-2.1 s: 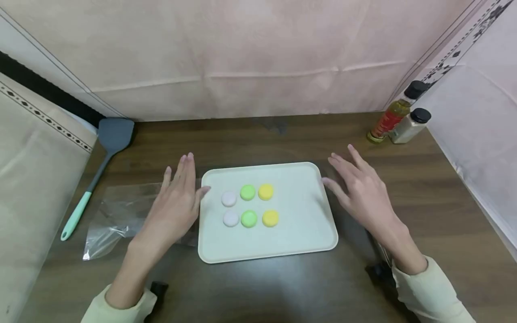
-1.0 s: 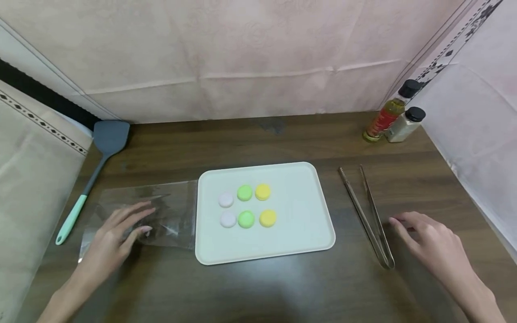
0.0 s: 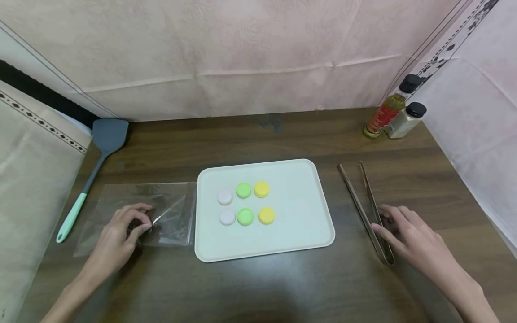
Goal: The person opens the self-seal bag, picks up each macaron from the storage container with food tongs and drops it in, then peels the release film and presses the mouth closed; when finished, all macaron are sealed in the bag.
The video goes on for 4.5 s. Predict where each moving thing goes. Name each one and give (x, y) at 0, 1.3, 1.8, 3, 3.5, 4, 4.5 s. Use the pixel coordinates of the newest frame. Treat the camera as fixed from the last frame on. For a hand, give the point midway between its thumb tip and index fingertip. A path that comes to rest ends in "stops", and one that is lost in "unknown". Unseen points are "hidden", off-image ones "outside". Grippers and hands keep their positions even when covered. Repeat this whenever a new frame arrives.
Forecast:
metal food tongs: (369, 214) (370, 184) (346, 184) (303, 192) (298, 192) (297, 188) (258, 195)
yellow macaron: (262, 189) (262, 189) (262, 189) (262, 189) (262, 189) (262, 186) (221, 194)
left hand: (148, 225) (143, 216) (142, 217) (139, 221) stops
right hand: (374, 218) (384, 211) (352, 192) (314, 198) (309, 196) (310, 194) (275, 199)

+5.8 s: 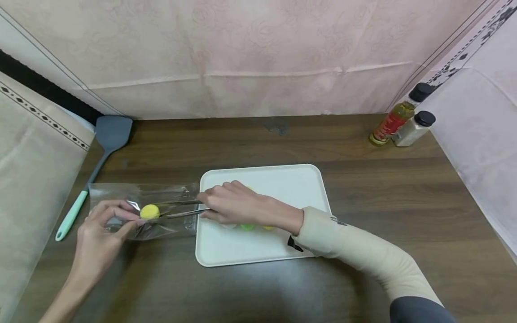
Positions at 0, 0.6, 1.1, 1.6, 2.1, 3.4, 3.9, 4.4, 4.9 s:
metal food tongs: (184, 208) (169, 208) (163, 211) (168, 210) (235, 192) (308, 224) (306, 225) (268, 212) (219, 211)
yellow macaron: (149, 213) (137, 211) (129, 216) (124, 218) stops
yellow macaron: (268, 227) (268, 227) (268, 227) (268, 227) (268, 227) (268, 227) (268, 221) (227, 210) (179, 213)
right hand: (201, 211) (186, 213) (181, 216) (197, 211) (258, 199) (321, 231) (318, 230) (283, 217) (233, 214)

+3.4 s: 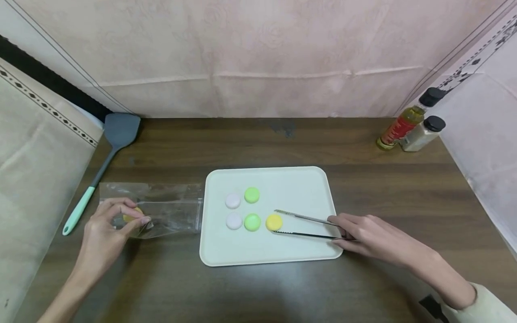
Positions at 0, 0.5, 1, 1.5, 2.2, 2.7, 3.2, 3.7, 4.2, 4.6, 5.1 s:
metal food tongs: (313, 227) (312, 228) (273, 214) (224, 211) (196, 202) (183, 202) (177, 202) (173, 200) (178, 199) (214, 194) (272, 207)
yellow macaron: (274, 223) (274, 222) (233, 211) (185, 211) (160, 201) (150, 203) (144, 201) (141, 199) stops
right hand: (326, 235) (323, 233) (288, 218) (238, 215) (211, 204) (201, 205) (193, 203) (188, 202) (194, 200) (231, 199) (291, 215)

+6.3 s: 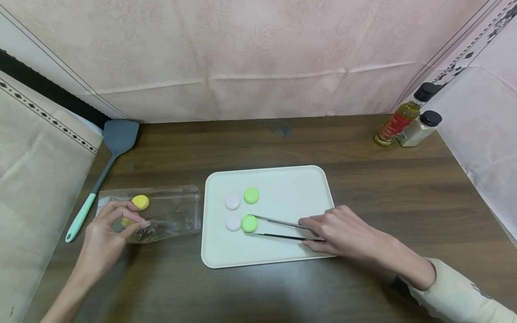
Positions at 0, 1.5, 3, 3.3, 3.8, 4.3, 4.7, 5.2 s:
metal food tongs: (288, 230) (224, 210) (183, 212) (184, 210) (234, 194) (283, 192) (292, 196) (287, 199)
green macaron: (250, 223) (187, 213) (148, 214) stops
right hand: (304, 237) (238, 215) (198, 214) (200, 213) (248, 199) (299, 198) (306, 203) (301, 206)

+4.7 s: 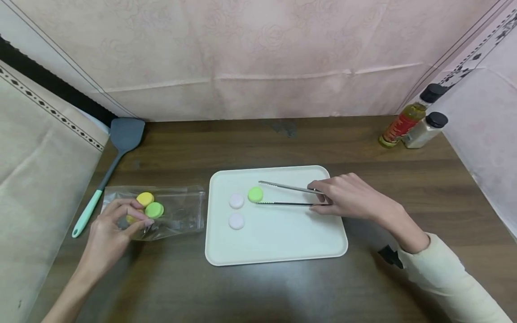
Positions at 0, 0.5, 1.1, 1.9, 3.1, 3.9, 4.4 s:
metal food tongs: (296, 196) (291, 198) (289, 195) (248, 199) (199, 195) (192, 196) (203, 196)
green macaron: (255, 194) (255, 194) (253, 192) (210, 201) (166, 196) (160, 193) (159, 194)
right hand: (310, 203) (305, 206) (301, 201) (263, 202) (216, 197) (207, 199) (222, 198)

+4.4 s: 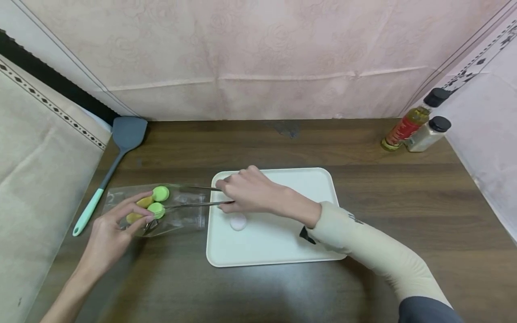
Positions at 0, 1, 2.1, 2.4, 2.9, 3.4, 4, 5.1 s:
metal food tongs: (204, 196) (283, 225) (274, 225) (266, 220) (243, 208) (228, 208) (216, 208) (209, 205)
pale lavender macaron: (238, 223) (238, 223) (234, 224) (227, 219) (204, 208) (191, 208) (181, 209) (173, 209)
right hand: (223, 199) (302, 231) (292, 230) (286, 225) (263, 212) (246, 211) (234, 209) (227, 207)

